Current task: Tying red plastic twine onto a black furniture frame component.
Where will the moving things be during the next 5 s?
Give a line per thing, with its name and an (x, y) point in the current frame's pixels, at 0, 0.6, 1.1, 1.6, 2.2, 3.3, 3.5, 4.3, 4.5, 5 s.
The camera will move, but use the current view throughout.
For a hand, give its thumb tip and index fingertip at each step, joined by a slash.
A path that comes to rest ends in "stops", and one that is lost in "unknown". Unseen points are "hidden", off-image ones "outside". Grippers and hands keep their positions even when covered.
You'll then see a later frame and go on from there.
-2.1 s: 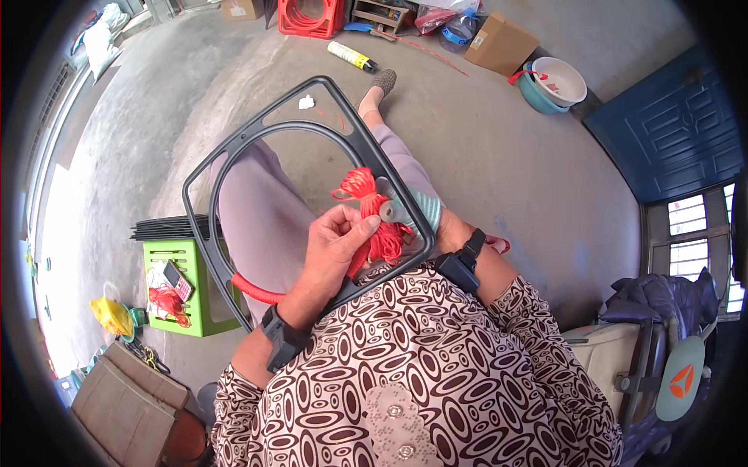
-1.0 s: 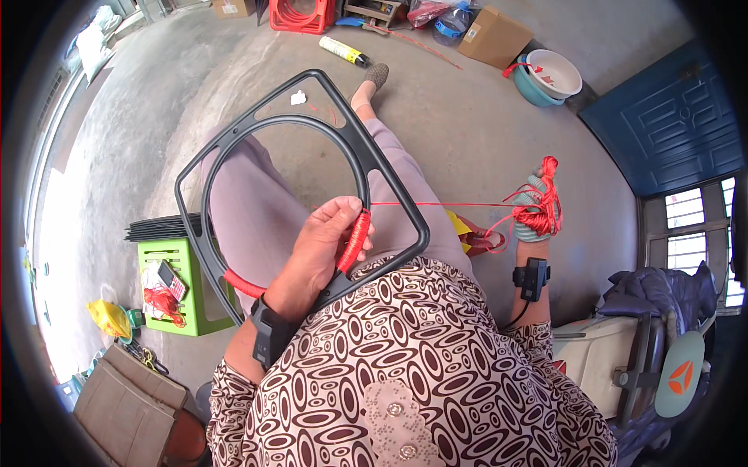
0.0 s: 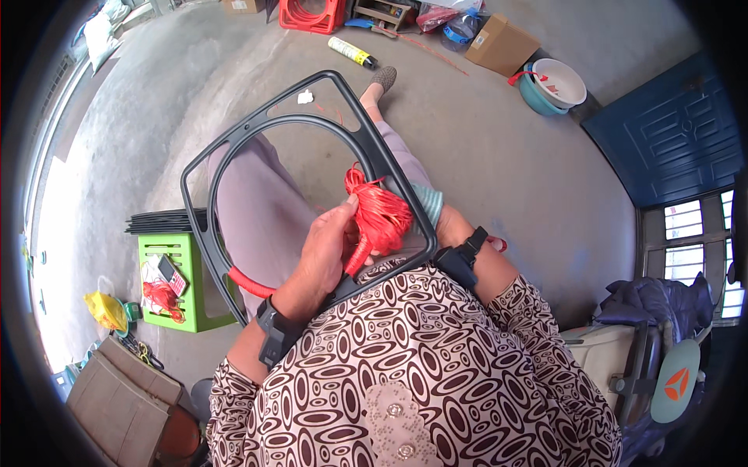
bundle of red plastic twine: (376, 210) (521, 190) (450, 212) (385, 208) (395, 210) (559, 187) (542, 152) (368, 218) (384, 233) (520, 214)
left hand: (352, 197)/(373, 211) (356, 204)/(375, 218) (363, 211)/(365, 218) (357, 211)/(362, 215) (363, 209)/(372, 217) (371, 209)/(378, 219) (372, 212)/(378, 219) (376, 226)/(371, 226) (371, 219)/(374, 221) (365, 211)/(372, 223)
right hand: (383, 188)/(362, 194) (525, 167)/(517, 164) (461, 193)/(447, 191) (387, 188)/(368, 182) (398, 211)/(392, 186) (572, 162)/(554, 157) (556, 128)/(540, 125) (366, 197)/(352, 183) (403, 216)/(376, 185) (542, 190)/(494, 181)

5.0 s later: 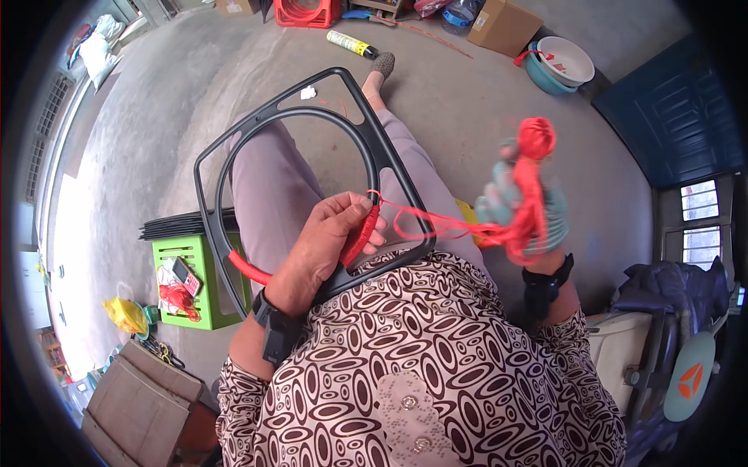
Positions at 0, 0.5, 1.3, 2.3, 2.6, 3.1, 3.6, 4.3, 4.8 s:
bundle of red plastic twine: (529, 193) (532, 146) (384, 221) (531, 228) (558, 186) (550, 153) (359, 137) (403, 220) (602, 197)
left hand: (367, 198)/(375, 211) (363, 200)/(370, 205) (369, 205)/(374, 207) (366, 196)/(374, 203) (369, 201)/(374, 207) (369, 207)/(375, 213) (379, 218)/(375, 214) (370, 203)/(377, 215) (362, 199)/(371, 207)
right hand: (552, 166)/(499, 158) (552, 117)/(532, 113) (404, 210)/(385, 185) (555, 196)/(524, 200) (586, 171)/(572, 166) (567, 134)/(551, 134) (361, 179)/(347, 167) (404, 238)/(394, 210) (612, 175)/(593, 163)

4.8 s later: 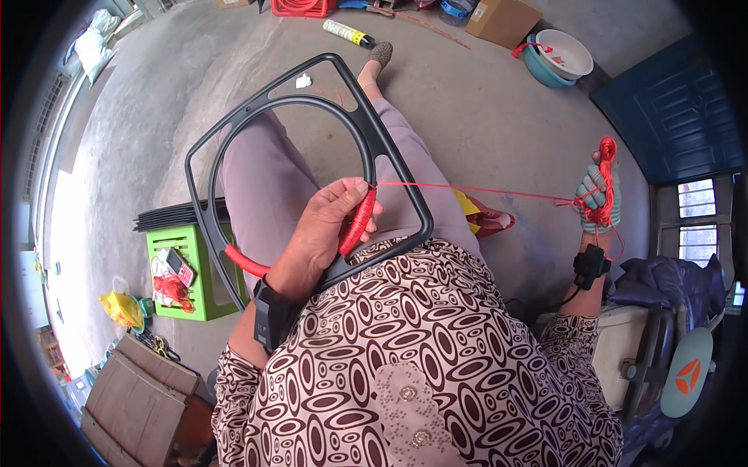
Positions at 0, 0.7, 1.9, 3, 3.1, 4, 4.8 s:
bundle of red plastic twine: (603, 187) (347, 116) (573, 161) (380, 211) (395, 196) (494, 70) (377, 207)
left hand: (359, 182)/(368, 191) (373, 194)/(368, 196) (360, 177)/(367, 185) stops
right hand: (614, 164)/(595, 152) (358, 159)/(340, 144) (584, 139)/(564, 134) (405, 212)/(389, 184) (414, 206)/(403, 179) (497, 85)/(500, 64) (406, 209)/(385, 180)

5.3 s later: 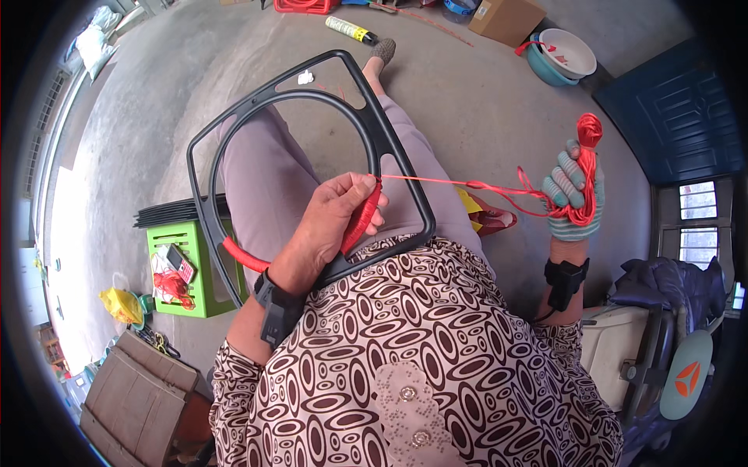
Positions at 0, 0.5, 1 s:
bundle of red plastic twine: (583, 173) (373, 92) (383, 194)
right hand: (597, 160)/(575, 153) (407, 96)/(403, 69) (398, 169)/(375, 139)

